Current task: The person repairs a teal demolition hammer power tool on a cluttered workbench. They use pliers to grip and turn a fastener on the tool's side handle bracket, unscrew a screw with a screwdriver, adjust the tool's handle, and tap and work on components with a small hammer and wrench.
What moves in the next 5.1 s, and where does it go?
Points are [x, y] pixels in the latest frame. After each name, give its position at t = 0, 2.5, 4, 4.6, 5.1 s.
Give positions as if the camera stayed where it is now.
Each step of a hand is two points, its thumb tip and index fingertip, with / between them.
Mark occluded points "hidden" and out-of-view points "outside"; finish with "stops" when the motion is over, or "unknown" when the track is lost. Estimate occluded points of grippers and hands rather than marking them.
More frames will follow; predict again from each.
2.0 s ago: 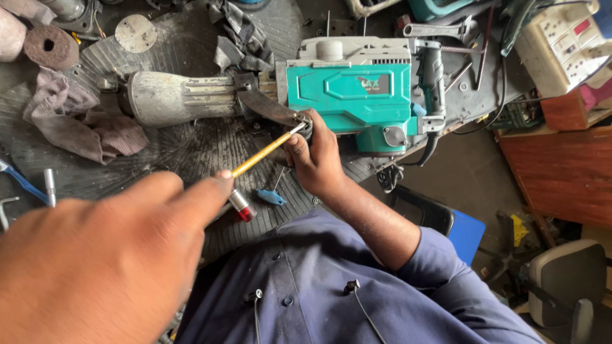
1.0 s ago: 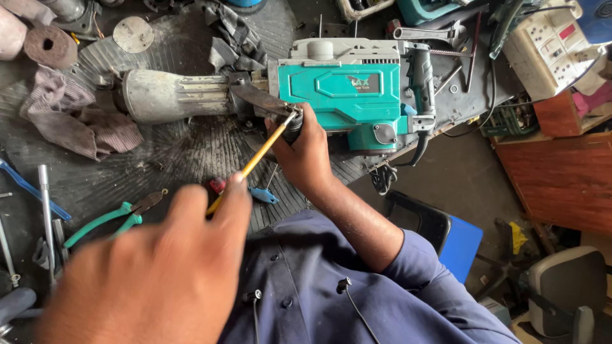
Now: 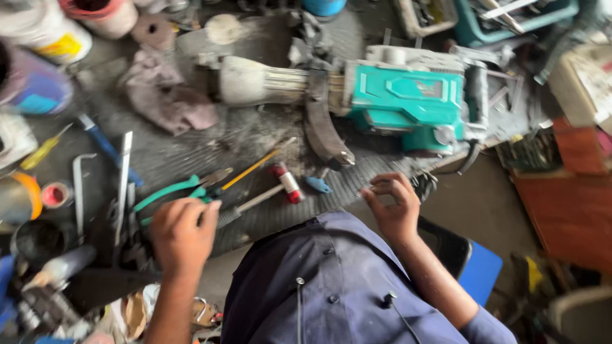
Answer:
right hand: [366, 190]/[374, 191] outside unknown

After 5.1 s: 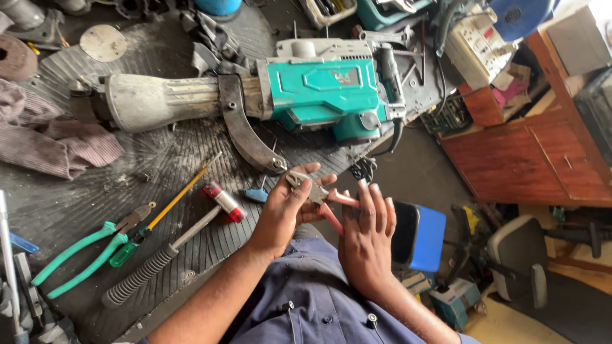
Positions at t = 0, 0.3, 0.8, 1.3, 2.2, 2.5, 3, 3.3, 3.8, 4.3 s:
pink-handled pliers: [322, 197] [320, 196] [318, 196] [318, 196] [309, 208] [306, 209] [310, 203] [309, 203] [307, 208] [304, 207]
left hand: [304, 181]/[315, 167] [301, 175]/[316, 169] [299, 173]/[315, 169] [299, 174]/[316, 170] [317, 198]/[337, 198] [319, 184]/[316, 214] [308, 193]/[319, 194] [258, 179]/[260, 153] [256, 180]/[275, 158] [268, 187]/[274, 156]
right hand: [346, 226]/[345, 199] [342, 231]/[346, 195] [337, 235]/[343, 203] [339, 235]/[343, 201] [346, 242]/[333, 245] [336, 243]/[321, 240] [324, 241]/[339, 203] [326, 245]/[337, 206] [353, 251]/[318, 251] [347, 240]/[318, 255]

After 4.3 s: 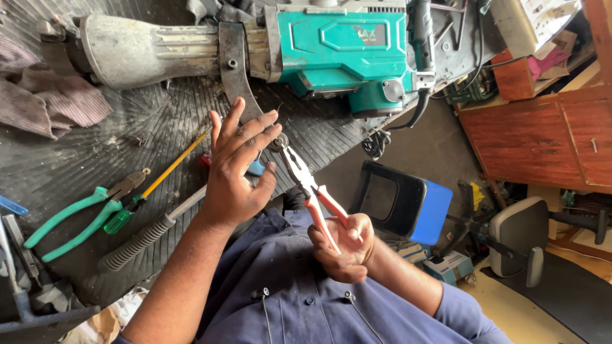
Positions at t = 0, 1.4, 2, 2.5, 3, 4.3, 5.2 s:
pink-handled pliers: [311, 189] [309, 190] [305, 186] [348, 186] [358, 156] [339, 166] [348, 155]
small metal nut: [280, 141] [281, 137] [280, 137] [280, 130] [280, 130] [295, 126] [301, 126]
left hand: [272, 164]/[281, 129] [268, 166]/[282, 129] [265, 167]/[281, 131] [281, 161]/[282, 127] [307, 137]/[291, 119] [307, 137]/[297, 121] [308, 136]/[296, 121]
right hand: [356, 229]/[322, 244] [334, 195]/[302, 210] [321, 216]/[301, 204] [350, 219]/[334, 194] [364, 177]/[362, 161] [345, 190]/[341, 180] [352, 175]/[354, 155]

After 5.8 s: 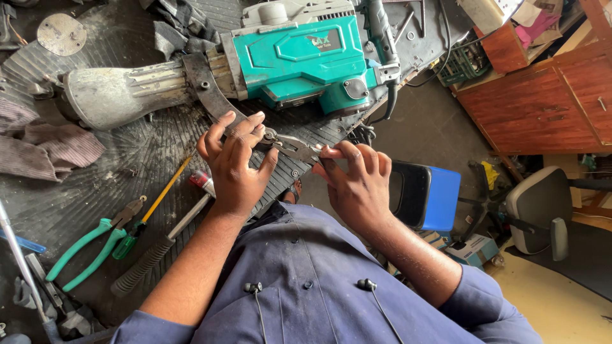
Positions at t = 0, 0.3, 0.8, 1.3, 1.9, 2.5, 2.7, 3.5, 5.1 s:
pink-handled pliers: [315, 156] [318, 155] [308, 174] [323, 158] [315, 155] [317, 155] [318, 159] [333, 151] [345, 182]
left hand: [278, 145]/[264, 132] [279, 144]/[264, 132] [276, 147]/[264, 134] [280, 142]/[263, 131] [276, 148]/[265, 132] [277, 145]/[264, 132] [276, 146]/[263, 133] [277, 146]/[260, 131] outside
right hand: [323, 174]/[321, 154] [324, 168]/[326, 152] [332, 217]/[318, 217] [330, 177]/[326, 167] [322, 170]/[323, 151] [322, 169]/[323, 149] [322, 182]/[330, 176] [342, 171]/[339, 157] [356, 194]/[350, 182]

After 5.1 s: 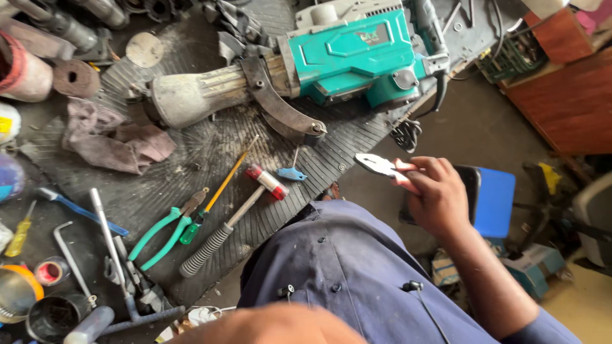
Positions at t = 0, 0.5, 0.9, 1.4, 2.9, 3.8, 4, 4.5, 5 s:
pink-handled pliers: [394, 172] [368, 148] [365, 146] [364, 155] [365, 150] [358, 170] [367, 162] [366, 152] [367, 153]
left hand: outside [321, 147]/[312, 116] [323, 143]/[313, 118] [322, 142]/[315, 128] stops
right hand: [406, 184]/[400, 172] [388, 171]/[375, 140] [386, 167]/[377, 140] [372, 174]/[374, 167] [377, 174]/[369, 155] [386, 210]/[359, 198] [382, 188]/[366, 167] [377, 176]/[371, 153] [374, 169]/[372, 148]

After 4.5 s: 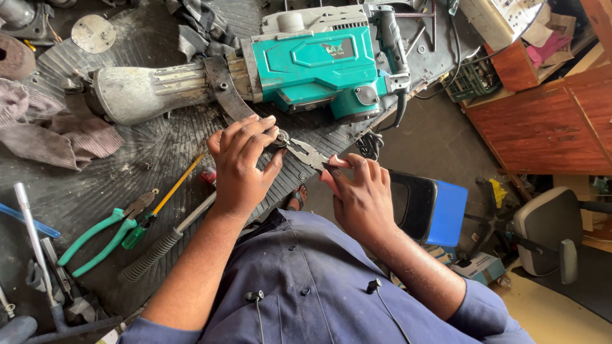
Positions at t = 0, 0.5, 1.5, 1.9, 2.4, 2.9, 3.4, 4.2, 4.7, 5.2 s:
pink-handled pliers: [324, 164] [325, 165] [321, 168] [324, 165] [321, 172] [324, 179] [324, 167] [323, 167] [321, 179] [330, 161]
left hand: [282, 152]/[276, 135] [284, 150]/[276, 134] [281, 149]/[274, 136] [282, 151]/[276, 134] [283, 150]/[275, 135] [284, 150]/[275, 134] [284, 150]/[275, 134] [284, 150]/[269, 122] stops
right hand: [334, 189]/[329, 166] [331, 182]/[330, 161] [333, 194]/[327, 175] [333, 190]/[328, 173] [325, 198]/[324, 194] [333, 211]/[319, 190] [331, 187]/[332, 169] [328, 185]/[329, 174] [339, 215]/[318, 193] [341, 184]/[336, 164]

